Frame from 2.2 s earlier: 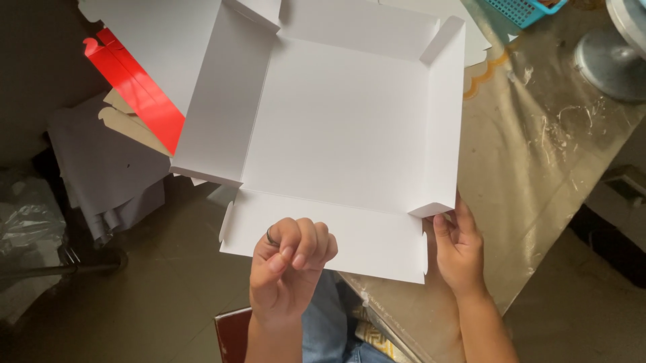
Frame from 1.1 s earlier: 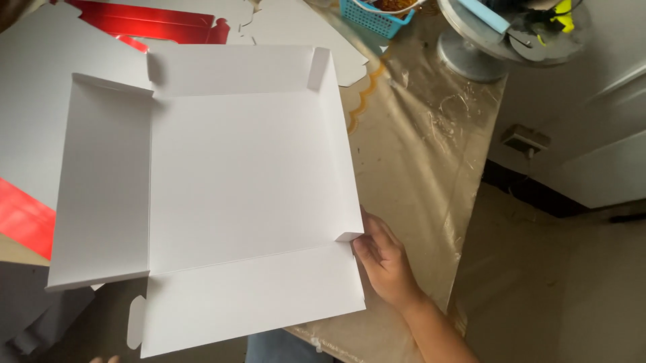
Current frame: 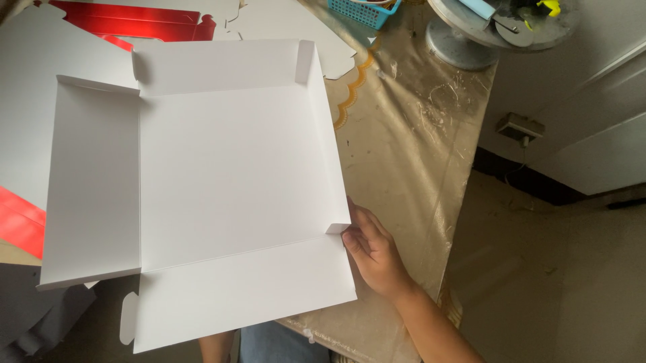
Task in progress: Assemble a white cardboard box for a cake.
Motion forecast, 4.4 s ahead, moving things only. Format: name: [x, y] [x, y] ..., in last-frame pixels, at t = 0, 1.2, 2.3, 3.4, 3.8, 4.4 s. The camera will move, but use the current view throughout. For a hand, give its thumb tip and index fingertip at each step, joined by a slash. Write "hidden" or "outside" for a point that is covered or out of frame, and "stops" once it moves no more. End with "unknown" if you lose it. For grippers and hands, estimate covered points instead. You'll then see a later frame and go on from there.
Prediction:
white cardboard cake box: [228, 171] [217, 174] [215, 170] [220, 172] stops
left hand: [230, 301]/[221, 294] [332, 238]/[327, 218] [326, 242]/[326, 238] [317, 240]/[314, 238] stops
right hand: [344, 234]/[343, 200] [347, 226]/[337, 200] [352, 280]/[340, 255] [330, 275]/[345, 266] [338, 273]/[334, 261] [347, 266]/[353, 262]

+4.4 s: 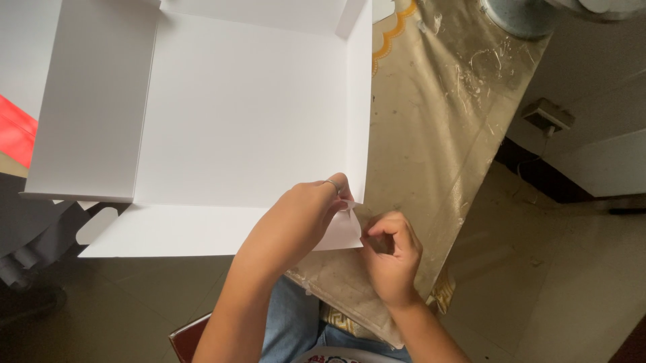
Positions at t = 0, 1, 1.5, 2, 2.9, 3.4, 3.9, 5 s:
left hand: [344, 201]/[340, 198] [349, 223]/[351, 203] [339, 204]/[352, 196] [338, 207]/[354, 195] [337, 210]/[356, 195] [339, 206]/[351, 198] [349, 215]/[358, 207] [356, 220]/[356, 216]
right hand: [364, 235]/[373, 231] [361, 235]/[361, 222] [360, 233]/[367, 218] [362, 233]/[371, 222] [365, 238]/[379, 230] [363, 235]/[377, 226] [364, 233]/[378, 226] [367, 229]/[389, 213]

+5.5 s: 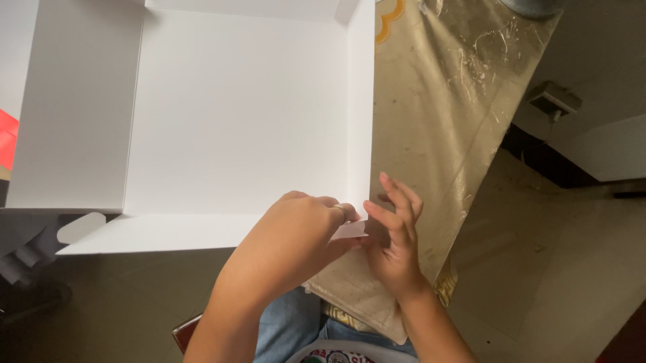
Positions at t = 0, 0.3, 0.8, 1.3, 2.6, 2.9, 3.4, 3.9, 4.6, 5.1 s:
white cardboard cake box: [240, 113] [241, 111] [245, 120] [237, 126] stops
left hand: [360, 243]/[343, 224] [355, 237]/[352, 218] [189, 233]/[168, 213] [83, 234]/[32, 219] [124, 228]/[86, 192] [113, 242]/[88, 188] [104, 240]/[76, 188] [103, 234]/[69, 182] [118, 272]/[94, 208] [117, 263]/[99, 213]
right hand: [356, 228]/[364, 204] [362, 221]/[364, 198] [383, 219]/[367, 210] [399, 213]/[374, 204] [397, 214]/[374, 202] stops

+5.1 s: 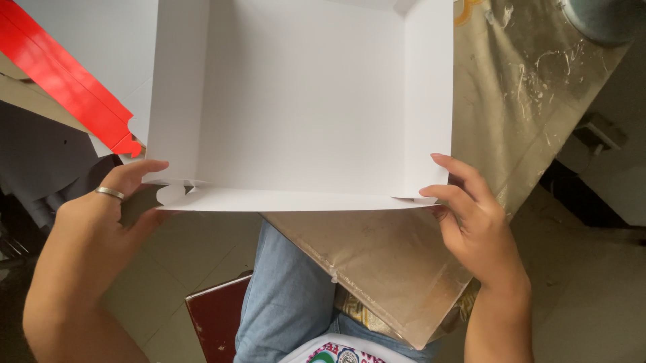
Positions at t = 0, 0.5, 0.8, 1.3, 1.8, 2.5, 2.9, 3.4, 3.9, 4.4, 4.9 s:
white cardboard cake box: [303, 96] [300, 96] [300, 97] [301, 96] [303, 93] [300, 92] [311, 110] [316, 109] [318, 105] [320, 103] [312, 101]
left hand: [163, 213]/[153, 162] [167, 209]/[163, 161] [165, 203]/[159, 170] [166, 205]/[168, 172] [178, 210]/[173, 179] [181, 213]/[181, 184] [218, 253]/[221, 231] [218, 251]/[222, 229] [206, 248]/[209, 215] [328, 247]/[335, 217] [368, 250]/[370, 234]
right hand: [439, 208]/[426, 193] [441, 207]/[428, 190] [441, 206]/[427, 189] [443, 202]/[432, 189] [450, 194]/[450, 172] [461, 185]/[463, 147] [489, 181]/[484, 165] [493, 184]/[484, 176] [485, 188]/[479, 176] [420, 231]/[429, 223] [422, 214]/[412, 208]

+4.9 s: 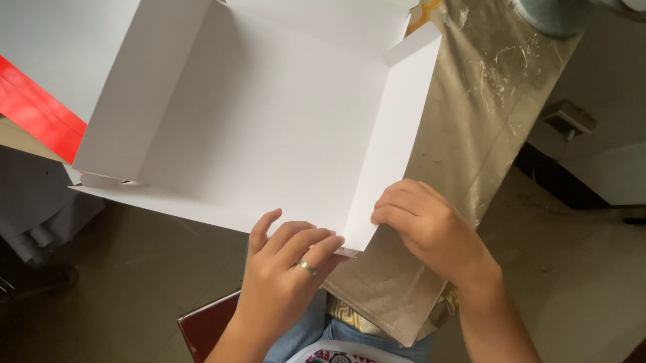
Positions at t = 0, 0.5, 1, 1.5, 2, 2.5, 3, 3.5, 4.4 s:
white cardboard cake box: [271, 117] [269, 114] [276, 109] [277, 108] [279, 106] [271, 108] [269, 107] [267, 106] [272, 108]
left hand: [340, 257]/[338, 242] [330, 253]/[320, 253] [345, 261]/[331, 261] [344, 256]/[329, 257] [339, 255]/[325, 257] [345, 251]/[327, 253] [344, 248]/[324, 253] [344, 249]/[324, 251] [340, 253]/[334, 238]
right hand: [390, 217]/[379, 212] [381, 229]/[370, 220] [379, 227]/[364, 219] [363, 244]/[360, 229] [344, 238]/[360, 238] [341, 232]/[352, 230] [346, 235]/[360, 236] [343, 241]/[356, 240] [342, 244]/[351, 221]

